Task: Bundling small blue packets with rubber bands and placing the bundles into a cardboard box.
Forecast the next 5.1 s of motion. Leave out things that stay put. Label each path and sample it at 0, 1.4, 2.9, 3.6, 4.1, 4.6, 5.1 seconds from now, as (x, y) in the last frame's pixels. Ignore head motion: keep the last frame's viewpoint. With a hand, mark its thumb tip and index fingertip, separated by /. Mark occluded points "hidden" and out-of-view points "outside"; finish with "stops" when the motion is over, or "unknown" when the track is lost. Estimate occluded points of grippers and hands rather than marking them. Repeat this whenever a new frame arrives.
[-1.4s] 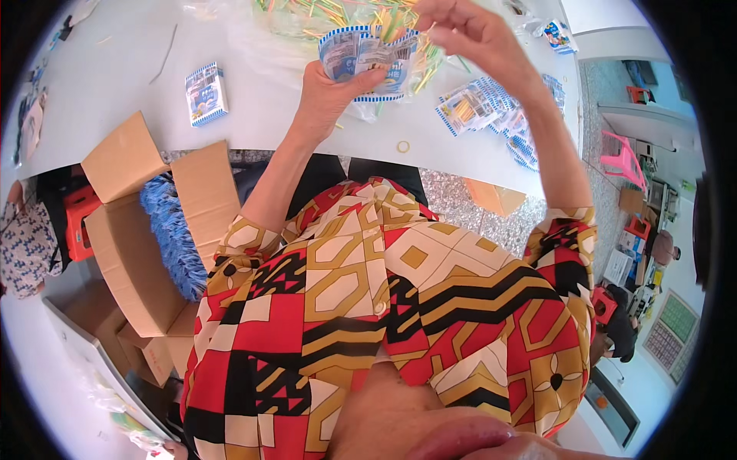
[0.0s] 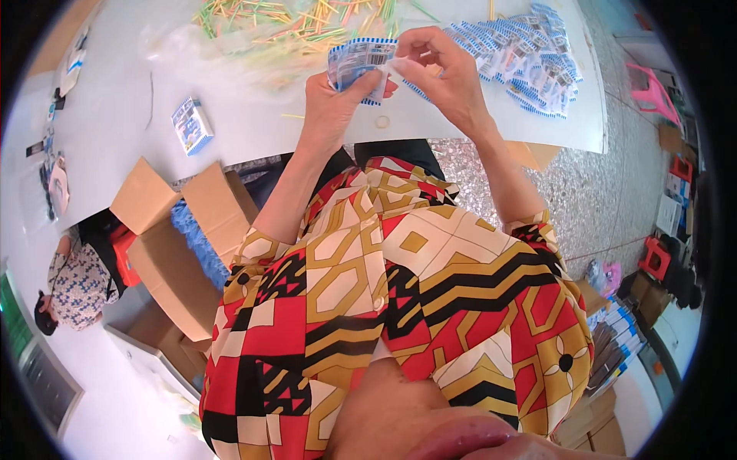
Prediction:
blue and white packet: (373, 66) (364, 81) (341, 83) (348, 83) (347, 73) (364, 58) (372, 43)
blue and white packet: (343, 67) (322, 78) (298, 89) (303, 88) (304, 79) (322, 57) (336, 44)
left hand: (375, 74)/(382, 70) (357, 94)/(348, 80) (341, 98)/(327, 84) (346, 97)/(335, 80) (344, 89)/(330, 78) (364, 70)/(353, 56) (376, 60)/(368, 46)
right hand: (399, 62)/(398, 48) (380, 87)/(373, 79) (366, 7)/(350, 6) outside outside outside (378, 25)/(372, 19)

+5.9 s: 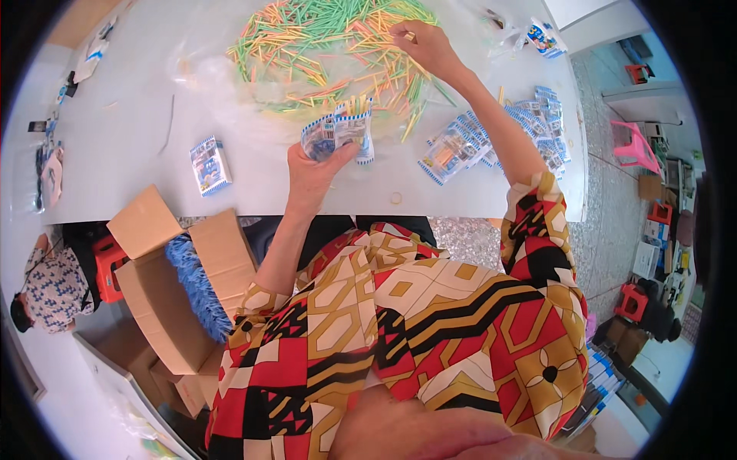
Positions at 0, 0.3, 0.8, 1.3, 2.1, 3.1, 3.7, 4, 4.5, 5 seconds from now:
blue and white packet: (355, 135) (336, 129) (334, 145) (339, 137) (352, 147) (347, 147) (332, 153) (364, 141) (417, 154) (418, 149)
blue and white packet: (318, 137) (299, 139) (301, 151) (302, 140) (320, 146) (319, 147) (301, 150) (317, 149) (334, 145) (334, 151)
bunch of yellow and orange sticks: (357, 108) (340, 104) (339, 117) (341, 104) hidden hidden hidden hidden hidden hidden
small bunch of orange sticks: hidden hidden hidden (380, 39) (363, 114) (350, 114) (345, 110) hidden hidden hidden
left hand: (353, 146)/(348, 128) (337, 144)/(330, 127) (334, 156)/(330, 140) (338, 148)/(334, 133) (353, 158)/(348, 138) (349, 155)/(349, 145) (337, 159)/(336, 142) (349, 160)/(349, 145) (351, 146)/(358, 145) (332, 147)/(350, 150)
right hand: (395, 36)/(391, 28) (353, 27)/(366, 23) (356, 35)/(360, 31) (369, 24)/(368, 32) (379, 109)/(380, 106) (346, 119)/(348, 110) (349, 98)/(332, 79) (393, 133)/(383, 117) (439, 142)/(436, 139) (443, 134)/(441, 128)

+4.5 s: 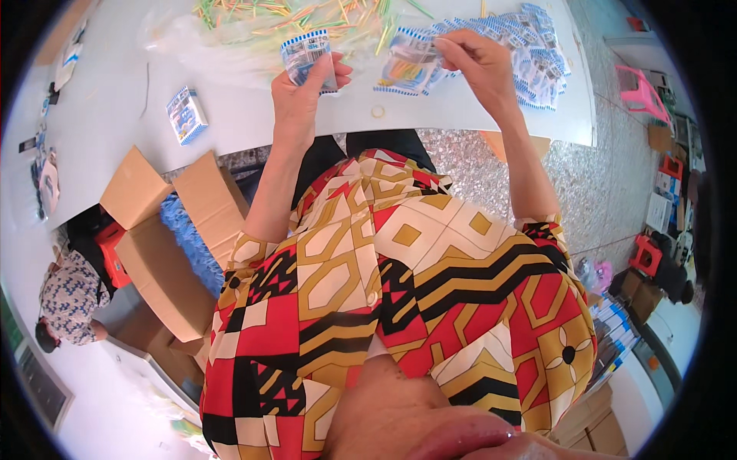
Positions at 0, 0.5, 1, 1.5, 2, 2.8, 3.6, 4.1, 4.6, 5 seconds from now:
blue and white packet: (410, 62) (414, 63) hidden hidden hidden hidden hidden (421, 78) stops
blue and white packet: (309, 61) (310, 69) (340, 79) (335, 83) (336, 78) (342, 77) (348, 77) (335, 84) stops
left hand: (329, 58)/(339, 59) (306, 63)/(330, 66) (339, 75)/(357, 75) (334, 85)/(336, 89) (339, 85)/(331, 93) (343, 96)/(338, 93) (342, 88)/(338, 87) (337, 93)/(328, 94) (337, 99)/(330, 99) (333, 97)/(328, 99)
right hand: (437, 51)/(432, 49) (441, 47)/(438, 41) (362, 62)/(353, 51) (351, 69)/(351, 61) (361, 75)/(350, 54) (368, 80)/(355, 74) (364, 89)/(354, 81) outside (392, 0)/outside outside

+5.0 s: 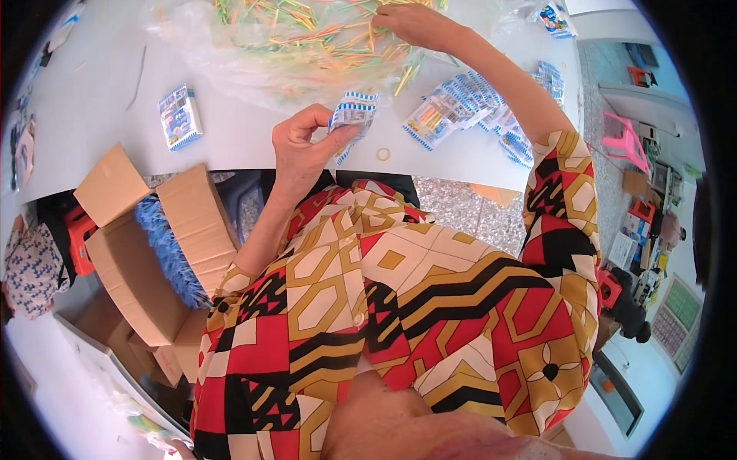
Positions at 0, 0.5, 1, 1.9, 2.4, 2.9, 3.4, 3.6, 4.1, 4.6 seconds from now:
blue and white packet: (351, 120) (343, 119) (336, 114) (363, 97) (363, 96) (375, 86) (382, 87) (385, 91) (421, 119) (413, 125)
bunch of green and yellow sticks: hidden hidden (415, 17) (406, 52) (415, 53) (400, 45) (397, 78) (392, 91) (414, 131) (403, 136)
left hand: (350, 129)/(345, 129) (342, 129)/(338, 128) (336, 122)/(331, 121) (361, 106)/(351, 105) (362, 104)/(355, 100) (370, 91)/(375, 82) (363, 75)/(384, 72) (367, 75)/(390, 77) (394, 93)/(412, 96) (394, 105)/(403, 113)
right hand: (393, 26)/(388, 26) (391, 32)/(386, 28) (405, 23)/(406, 23) (396, 59)/(390, 54) (410, 70)/(403, 60) (390, 60)/(381, 44) (420, 33)/(388, 13) (410, 69)/(386, 29) (472, 105)/(469, 90) (446, 102)/(442, 92)

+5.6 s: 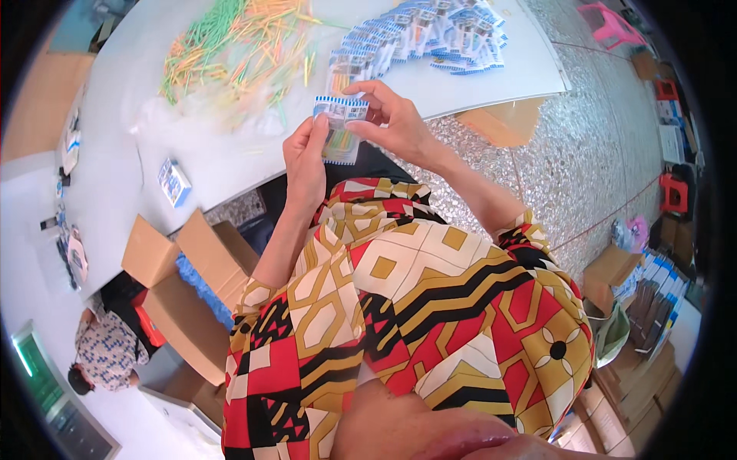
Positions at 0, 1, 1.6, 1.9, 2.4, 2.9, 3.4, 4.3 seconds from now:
blue and white packet: (339, 129) (347, 81) hidden hidden hidden hidden hidden hidden
stack of blue and white packets: (378, 46) (374, 45) (366, 56) (366, 55) (356, 66) (360, 70) (358, 80) (350, 81)
left hand: (320, 119)/(337, 115) (351, 84)/(328, 60) (356, 84)/(339, 56) (363, 85)/(345, 51) (365, 94)/(333, 44) (374, 95)/(355, 65) (375, 111)/(346, 62) (364, 117)/(323, 57)
right hand: (352, 123)/(347, 98) (413, 4)/(417, 0) (393, 19)/(397, 18) (394, 21)/(396, 25) (383, 41)/(379, 39) (387, 32)/(379, 31) (373, 120)/(365, 61) (371, 116)/(364, 56)

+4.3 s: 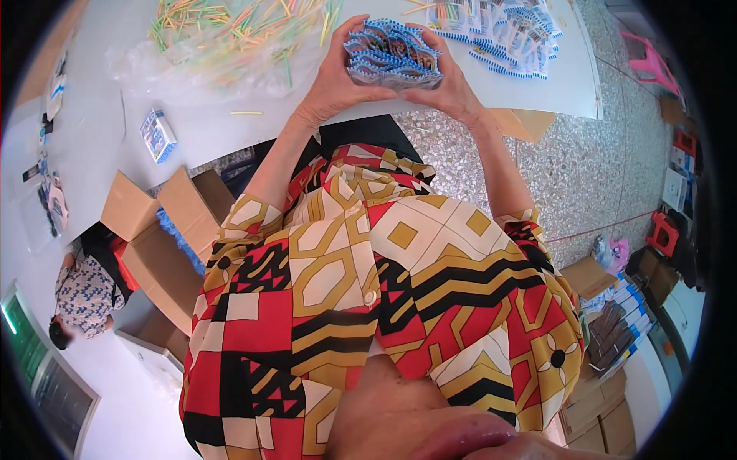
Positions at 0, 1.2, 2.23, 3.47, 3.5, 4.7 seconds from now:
stack of blue and white packets: (391, 55) (399, 54) (393, 44) (191, 138) (195, 129) (145, 191)
left hand: (395, 97)/(366, 19) (391, 88)/(375, 38) (385, 79)/(365, 39) (208, 161)/(184, 142) (213, 152)/(187, 134) (163, 202)/(139, 190)
right hand: (400, 94)/(410, 30) (396, 94)/(402, 39) (383, 77)/(382, 40) (217, 154)/(198, 135) (221, 147)/(201, 127) (189, 185)/(158, 167)

